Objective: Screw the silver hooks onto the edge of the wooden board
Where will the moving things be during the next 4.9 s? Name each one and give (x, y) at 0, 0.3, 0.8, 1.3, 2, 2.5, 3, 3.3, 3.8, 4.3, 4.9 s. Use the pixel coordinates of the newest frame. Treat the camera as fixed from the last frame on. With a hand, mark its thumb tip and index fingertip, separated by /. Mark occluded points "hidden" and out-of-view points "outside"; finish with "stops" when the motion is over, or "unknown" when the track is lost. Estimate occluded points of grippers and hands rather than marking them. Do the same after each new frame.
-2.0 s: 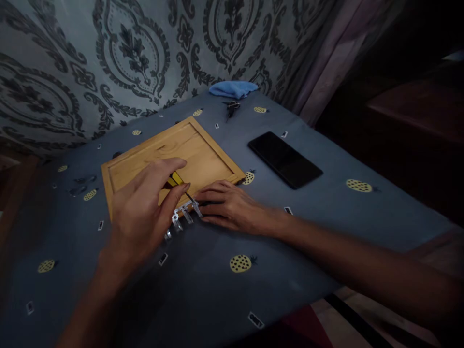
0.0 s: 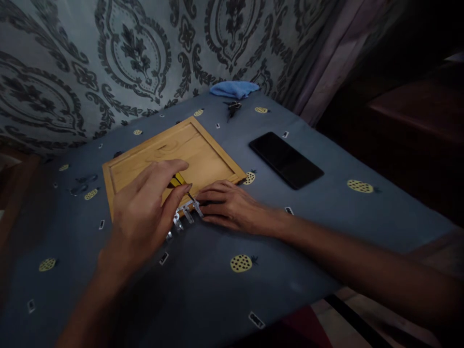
yellow and black screwdriver: (180, 183) (177, 184) (172, 181) (178, 182) (181, 183) (167, 179) (177, 181) (179, 181) (179, 186) (183, 194) (183, 191)
left hand: (183, 181)/(192, 167) (180, 186)/(188, 166) (172, 183)/(179, 164) (179, 184)/(187, 168) (184, 185)/(194, 167) (174, 181)/(175, 158) (184, 183)/(185, 164) (185, 182)/(190, 167) (192, 163)/(198, 169) (181, 137)/(186, 168) (194, 154)/(197, 162)

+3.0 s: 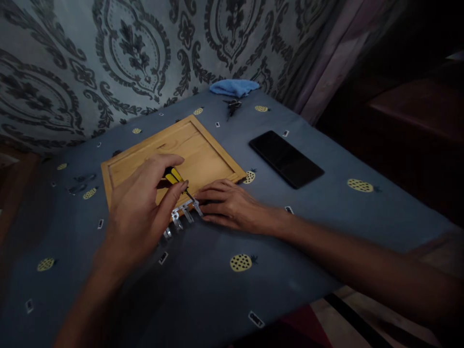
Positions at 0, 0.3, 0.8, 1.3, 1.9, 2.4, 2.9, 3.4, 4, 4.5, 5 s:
yellow and black screwdriver: (177, 180) (179, 179) (178, 185) (182, 193) (183, 190) (179, 196) (182, 194) (184, 194) (177, 194) (179, 214) (170, 209)
left hand: (184, 182)/(185, 163) (185, 181)/(190, 166) (192, 161)/(198, 168) (181, 135)/(186, 167) (194, 152)/(196, 161) (167, 143)/(169, 150) (178, 151)/(178, 153) (188, 146)/(188, 147) (180, 142)/(184, 154) (190, 169)/(189, 161) (150, 152)/(170, 164)

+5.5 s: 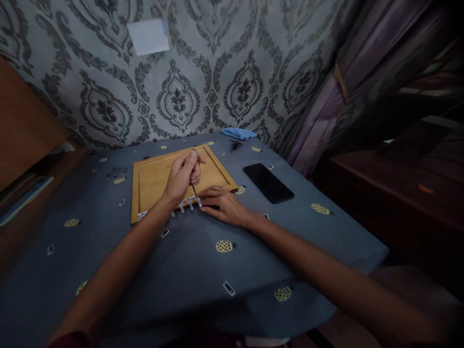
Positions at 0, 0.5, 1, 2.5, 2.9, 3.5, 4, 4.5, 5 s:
yellow and black screwdriver: (192, 185) (188, 175) (189, 177) (193, 169) (191, 169) (193, 170) (191, 167) (192, 169) (198, 165)
left hand: (199, 148)/(200, 164) (201, 160)/(193, 160) (202, 184)/(194, 179) (199, 170)/(202, 165) (198, 172)/(196, 161) (196, 173)/(201, 160) (195, 171)/(199, 159) (196, 173)/(199, 162) (199, 154)/(201, 159)

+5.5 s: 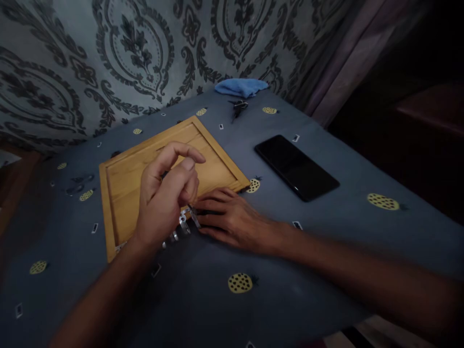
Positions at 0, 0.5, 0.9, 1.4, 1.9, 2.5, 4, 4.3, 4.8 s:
yellow and black screwdriver: (181, 196) (176, 204) (174, 195) (177, 198) (178, 205) (173, 206) (177, 205) stops
left hand: (197, 157)/(201, 164) (162, 145)/(170, 161) (188, 155)/(194, 169) (191, 165)/(198, 165) (192, 160)/(192, 163) (171, 149)/(177, 154) (168, 141)/(174, 157) (187, 153)/(190, 150) (202, 148)/(205, 161)

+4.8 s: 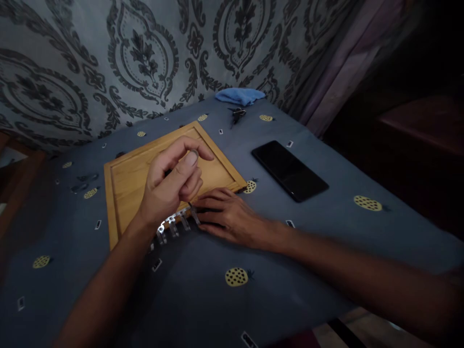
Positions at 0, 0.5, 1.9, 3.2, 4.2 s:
left hand: (206, 148)/(207, 160) (190, 151)/(196, 159) (213, 161)/(215, 158) (176, 201)/(181, 195) (181, 207)/(189, 203)

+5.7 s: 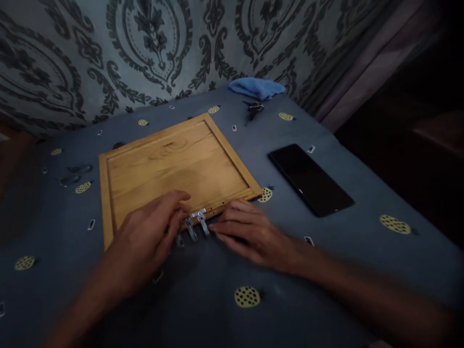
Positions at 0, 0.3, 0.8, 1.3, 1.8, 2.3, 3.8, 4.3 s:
left hand: (182, 212)/(191, 201) (147, 204)/(150, 181) outside unknown
right hand: (217, 233)/(208, 233) (232, 202)/(220, 194) (229, 195)/(220, 184) (224, 196)/(221, 184) (223, 197)/(223, 188) (225, 194)/(225, 194) (212, 230)/(197, 202) (211, 228)/(193, 202)

